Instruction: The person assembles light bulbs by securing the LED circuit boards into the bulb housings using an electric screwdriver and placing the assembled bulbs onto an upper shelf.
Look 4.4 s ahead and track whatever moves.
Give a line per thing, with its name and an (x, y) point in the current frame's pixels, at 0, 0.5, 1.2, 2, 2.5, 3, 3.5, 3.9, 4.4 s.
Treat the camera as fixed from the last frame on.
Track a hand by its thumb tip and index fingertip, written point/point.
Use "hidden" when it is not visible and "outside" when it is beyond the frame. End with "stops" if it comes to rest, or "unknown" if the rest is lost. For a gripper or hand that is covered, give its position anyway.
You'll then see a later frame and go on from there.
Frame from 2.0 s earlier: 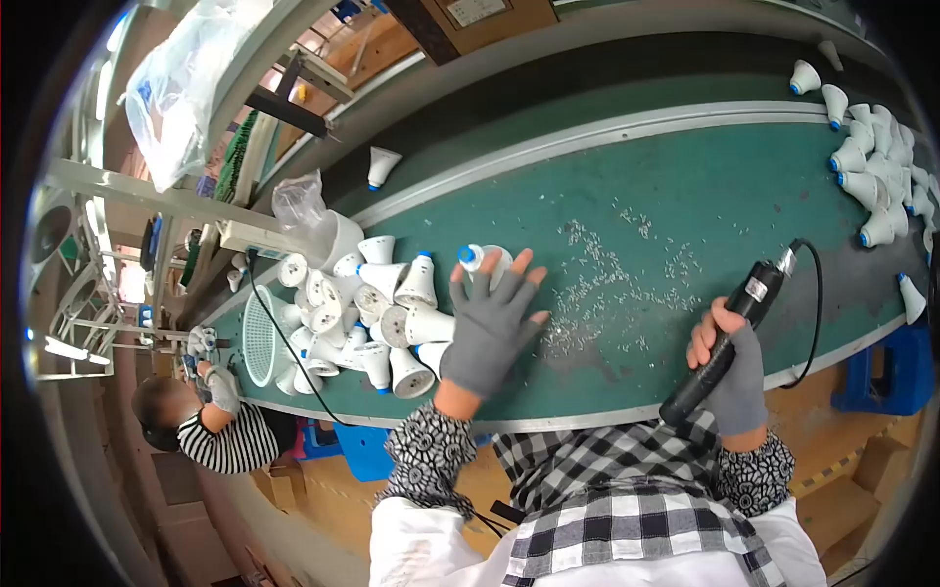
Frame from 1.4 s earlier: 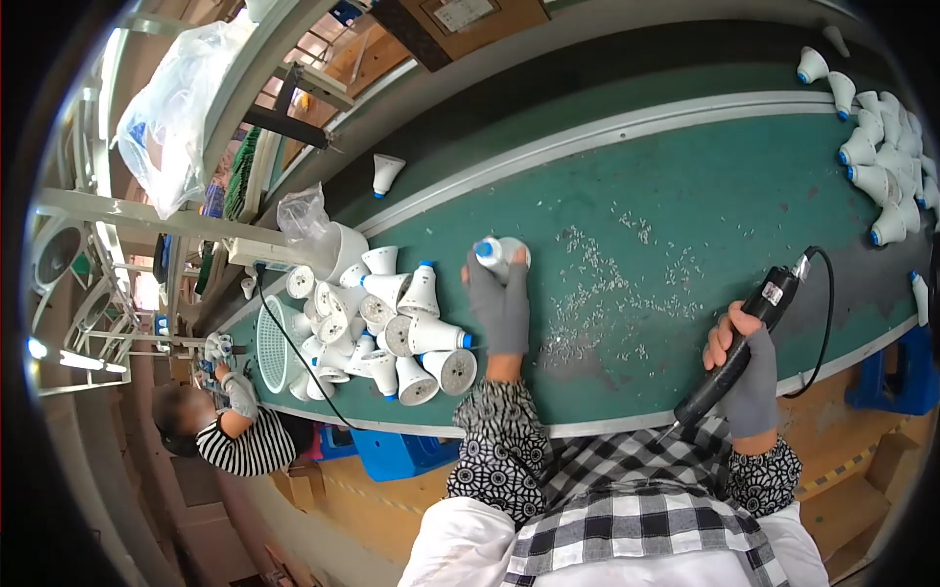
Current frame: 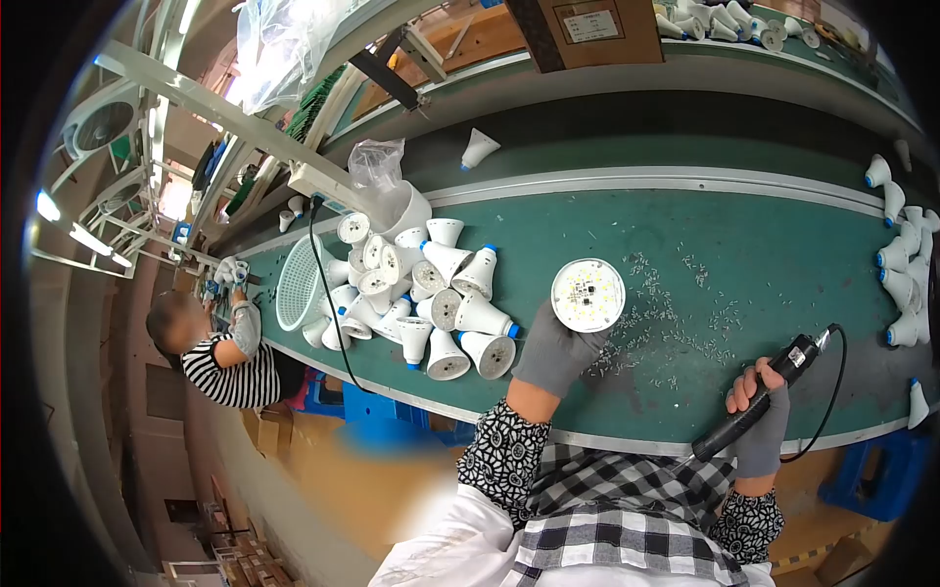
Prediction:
black electric screwdriver: (758, 398) (762, 397) (768, 403) (767, 407) (784, 396) (753, 369) (758, 383) (757, 389) (757, 391)
white LED bulb with blue base: (587, 295) (606, 281) (854, 237) stops
white LED bulb with blue base: (479, 147) (479, 147) (479, 147) (597, 152) (604, 423) (616, 426) (627, 442) (626, 443) hidden
left hand: (571, 291)/(589, 274) (580, 278)/(600, 268) (743, 129)/(716, 104) (589, 111)/(608, 151) (612, 445)/(619, 418) (627, 458)/(628, 408) (630, 472)/(650, 417) (628, 473)/(648, 419) unknown
right hand: (767, 365)/(762, 366) (770, 370)/(766, 371) (780, 385)/(774, 378) (781, 386)/(773, 380) (814, 373)/(809, 371) (771, 343)/(766, 347) (796, 346)/(788, 351) (796, 351)/(788, 357) (799, 362)/(791, 358)

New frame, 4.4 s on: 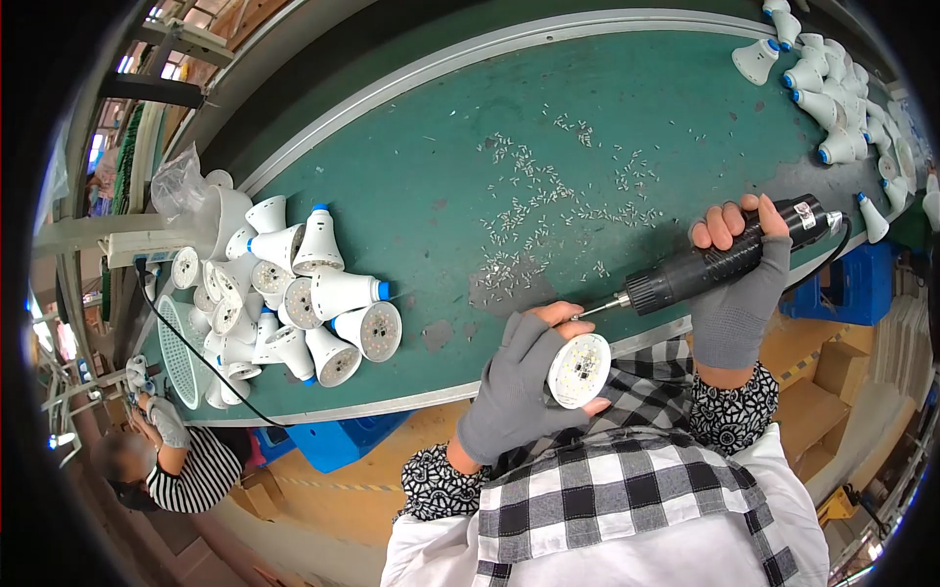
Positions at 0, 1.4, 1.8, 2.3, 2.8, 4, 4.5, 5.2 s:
black electric screwdriver: (723, 255) (751, 264) (738, 324) (722, 300) (714, 277) (669, 198) (705, 216) (726, 227)
white LED bulb with blue base: hidden (530, 349) (520, 343) (532, 341) (542, 334) (490, 325) (558, 349) (566, 344)
right hand: (767, 208)/(752, 204) (829, 214)/(804, 188) (836, 322)/(823, 246) (806, 296)/(792, 216) (765, 279)/(764, 232) (678, 158)/(673, 169) (755, 157)/(739, 164) (788, 181)/(767, 166)

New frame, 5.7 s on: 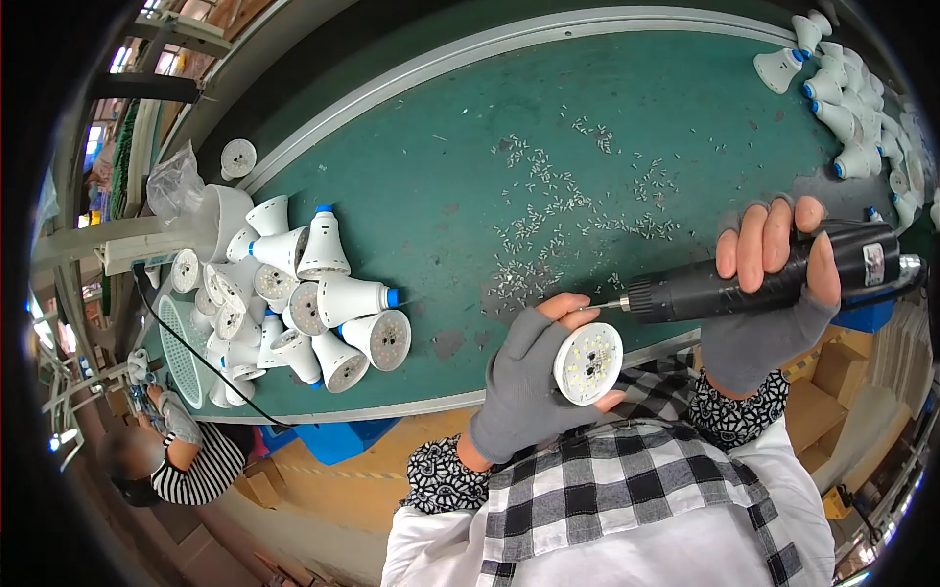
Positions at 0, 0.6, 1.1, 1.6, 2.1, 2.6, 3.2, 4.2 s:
black electric screwdriver: (761, 276) (780, 279) (775, 309) (771, 307) (784, 291) (762, 217) (763, 222) (765, 230)
white LED bulb with blue base: (587, 364) (574, 356) (590, 356) (592, 360) (592, 359) (550, 333) (606, 320) (612, 320)
left hand: (612, 392)/(595, 315) (607, 406)/(588, 320) (619, 398)/(595, 318) (620, 399)/(598, 320) (617, 401)/(592, 314) (560, 371)/(557, 299) (628, 376)/(619, 279) (640, 356)/(617, 274)
right hand: (828, 246)/(809, 217) (856, 256)/(837, 215) (842, 295)/(824, 259) (833, 299)/(820, 260) (845, 272)/(830, 237) (781, 182)/(774, 183) (811, 181)/(794, 181) (815, 190)/(797, 185)

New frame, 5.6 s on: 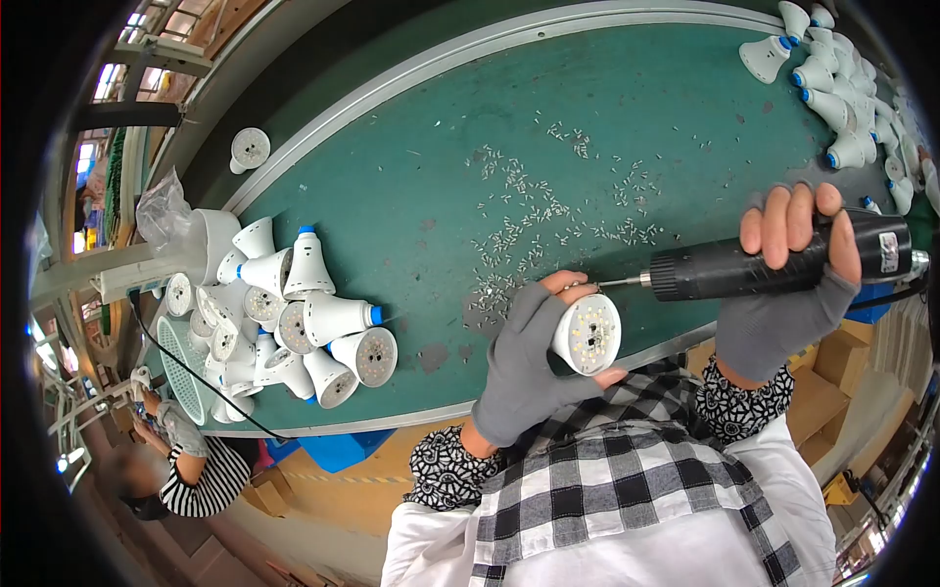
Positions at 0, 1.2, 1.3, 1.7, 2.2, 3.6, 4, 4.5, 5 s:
black electric screwdriver: (778, 260) (768, 270) (769, 268) (791, 287) (770, 350) (752, 425) (779, 272) (723, 262) (732, 268)
white LED bulb with blue base: (587, 335) (596, 344) (596, 346) (575, 338) (577, 342) (576, 338) (545, 331) (538, 314) (709, 38)
left hand: (619, 376)/(593, 291) (621, 380)/(603, 301) (619, 386)/(607, 305) (610, 385)/(579, 298) (611, 386)/(583, 300) (605, 374)/(576, 292) (599, 373)/(545, 283) (596, 348)/(537, 252) (754, 55)/(712, 32)
right hand: (846, 227)/(829, 201) (827, 244)/(810, 209) (824, 247)/(811, 208) (870, 265)/(849, 231) (853, 346)/(838, 298) (745, 495)/(785, 400) (846, 210)/(822, 198) (740, 221)/(724, 221) (735, 246)/(720, 244)

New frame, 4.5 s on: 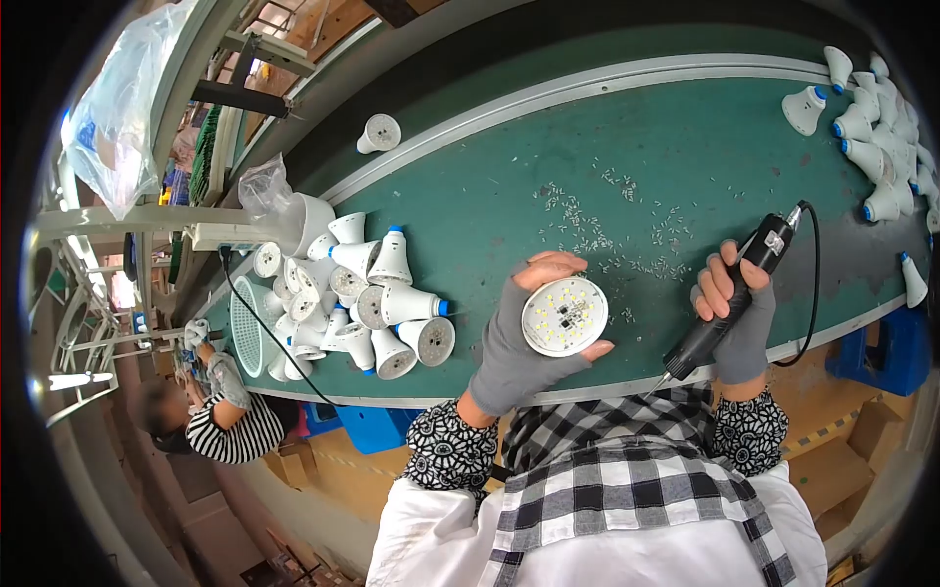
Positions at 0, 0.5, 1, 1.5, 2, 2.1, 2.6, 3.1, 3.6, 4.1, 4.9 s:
black electric screwdriver: (728, 296) (738, 304) (735, 299) (736, 304) (750, 321) (756, 317) (712, 283) (737, 313) (738, 319) (740, 318) (765, 346)
white LED bulb with blue base: (564, 316) (750, 92) (765, 100) stops
white LED bulb with blue base: (379, 134) (379, 134) (379, 134) (416, 109) (458, 269) (506, 361) (556, 365) (577, 391) (592, 393) (595, 393) (589, 378)
left hand: (606, 350)/(565, 265) (784, 107)/(752, 86) (377, 88)/(341, 103) (432, 125)/(404, 90) (455, 286)/(478, 240) (497, 380)/(534, 317) (568, 392)/(580, 343) (585, 449)/(614, 364) (613, 425)/(611, 353) (615, 423)/(614, 355) (620, 418)/(605, 346)
right hand: (746, 261)/(733, 261) (741, 283)/(730, 281) (736, 282)/(726, 285) (733, 282)/(726, 285) (778, 293)/(767, 285) (791, 287)/(781, 282) (737, 249)/(729, 253) (787, 274)/(772, 266) (797, 285)/(782, 269) (796, 284)/(780, 268) (837, 326)/(822, 292)

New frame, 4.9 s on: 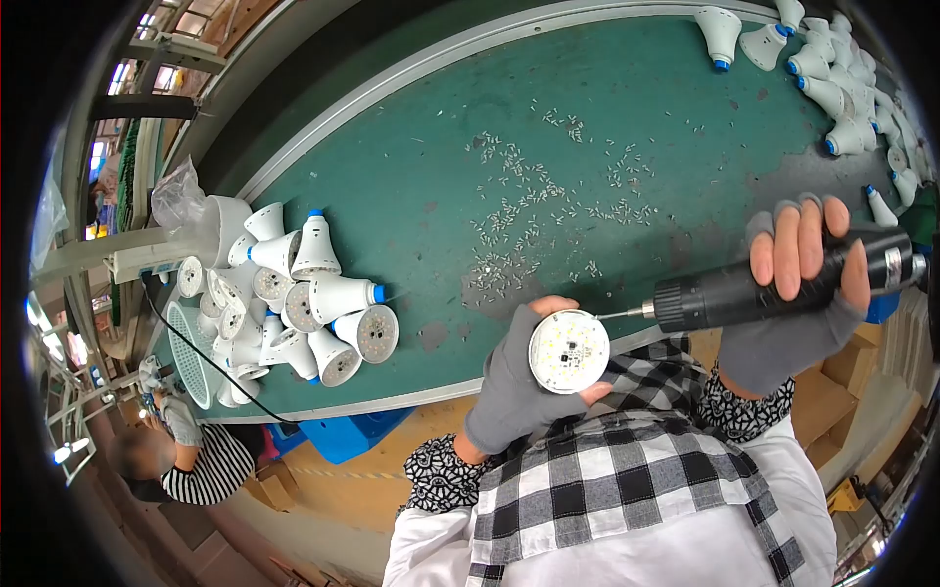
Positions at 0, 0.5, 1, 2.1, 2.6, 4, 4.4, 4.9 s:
black electric screwdriver: (783, 285) (763, 331) (755, 325) (688, 170) (722, 193) (756, 212) (757, 267) (749, 273)
white LED bulb with blue base: (568, 351) (579, 352) (583, 352) (523, 319) (559, 315) (573, 338) (557, 336) (570, 341)
left hand: (610, 390)/(578, 309) (613, 382)/(580, 307) (617, 382)/(585, 307) (537, 352)/(542, 294) (594, 362)/(572, 268) (592, 385)/(576, 286) (597, 383)/(566, 297) (606, 385)/(578, 303)
right hand: (859, 255)/(841, 217) (830, 338)/(821, 289) (811, 330)/(805, 288) (691, 124)/(690, 131) (772, 144)/(752, 146) (819, 180)/(795, 148) (832, 230)/(811, 190) (813, 244)/(790, 205)

